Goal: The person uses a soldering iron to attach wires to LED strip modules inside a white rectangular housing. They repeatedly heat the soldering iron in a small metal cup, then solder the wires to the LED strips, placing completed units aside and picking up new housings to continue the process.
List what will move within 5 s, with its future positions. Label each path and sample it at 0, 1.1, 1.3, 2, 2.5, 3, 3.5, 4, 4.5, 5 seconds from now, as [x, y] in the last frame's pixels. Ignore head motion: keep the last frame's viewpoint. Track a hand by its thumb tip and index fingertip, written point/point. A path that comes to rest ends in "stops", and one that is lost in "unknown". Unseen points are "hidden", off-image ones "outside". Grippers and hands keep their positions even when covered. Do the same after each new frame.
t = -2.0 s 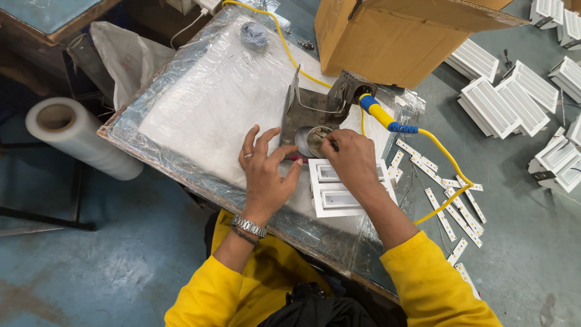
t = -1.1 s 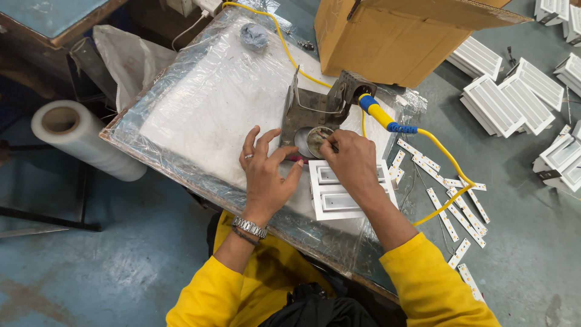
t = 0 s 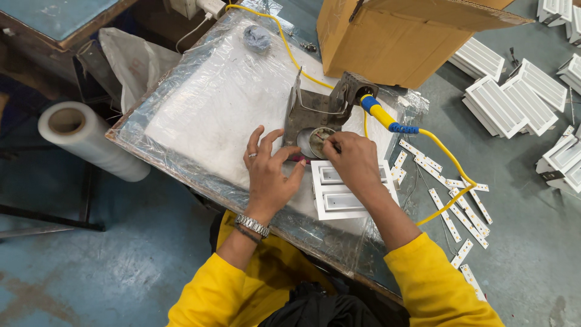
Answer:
white rectangular housing: [347, 193] [347, 193] [347, 193] [347, 193] [347, 193] [355, 226] [357, 225] [382, 252] stops
short black and red wire: [323, 139] [320, 144] [320, 143] [324, 146] [363, 185] [390, 226] [390, 251] [383, 253] [384, 252] [370, 252]
left hand: [301, 165]/[298, 153] [294, 167]/[296, 154] [291, 168]/[296, 154] [289, 167]/[294, 154] [293, 197]/[291, 178] [354, 216]/[349, 188] [347, 223]/[336, 208] [381, 250]/[386, 236] [382, 258]/[388, 243] [365, 260]/[371, 250]
right hand: [326, 143]/[330, 142] [325, 146]/[328, 148] [323, 147]/[328, 148] [328, 152]/[329, 153] [366, 190]/[363, 188] [397, 226]/[388, 221] [406, 250]/[394, 243] [390, 248]/[383, 245] [390, 257]/[393, 249] [401, 249]/[403, 237]

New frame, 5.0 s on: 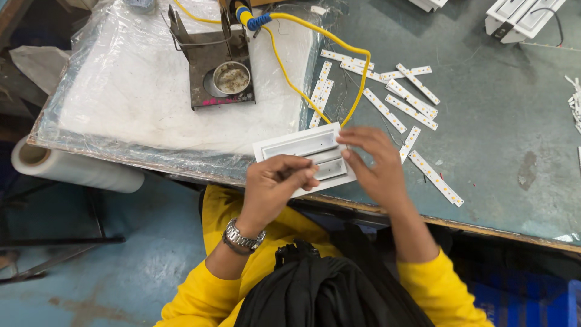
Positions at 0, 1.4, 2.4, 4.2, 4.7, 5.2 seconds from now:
white rectangular housing: [306, 157] [311, 172] [304, 167] stops
white LED strip: [433, 175] [433, 175] [429, 184] [312, 153] stops
short black and red wire: [310, 164] [306, 151] [292, 173] [296, 192] stops
left hand: [307, 172]/[311, 163] [304, 157]/[305, 145] [299, 184]/[298, 177] [297, 194]/[294, 194] [293, 188]/[289, 188] [299, 189]/[295, 189]
right hand: [343, 152]/[339, 140] [309, 208]/[319, 201] [439, 203]/[441, 185] [342, 150]/[339, 143] [266, 52]/[279, 44] unknown

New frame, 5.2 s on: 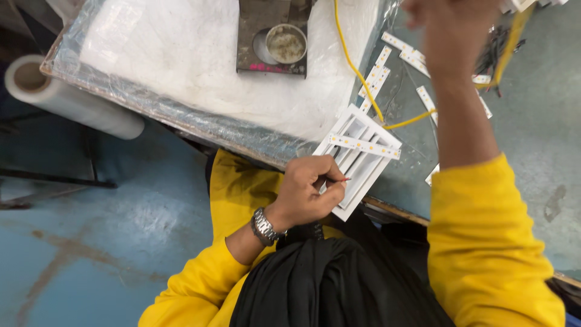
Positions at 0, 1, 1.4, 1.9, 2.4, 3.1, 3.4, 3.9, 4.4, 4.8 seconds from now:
blue and yellow soldering iron: hidden [552, 136] [554, 150] [514, 147] [441, 140] [431, 129] [421, 138] [401, 143] [402, 146] [451, 145]
white LED strip: [364, 146] [364, 146] [364, 146] [371, 149] [368, 153] [372, 138] [366, 153] [364, 162] [363, 164] [370, 168]
short black and red wire: [334, 181] [318, 184] [330, 180] [350, 148] [355, 150] [330, 130] [330, 131] [339, 141] stops
left hand: [338, 182]/[334, 181] [324, 185]/[321, 183] [335, 181]/[333, 176] [349, 153]/[349, 148] [351, 153]/[346, 148] [310, 139]/[313, 135] [312, 136]/[313, 131] [340, 178]/[340, 171] stops

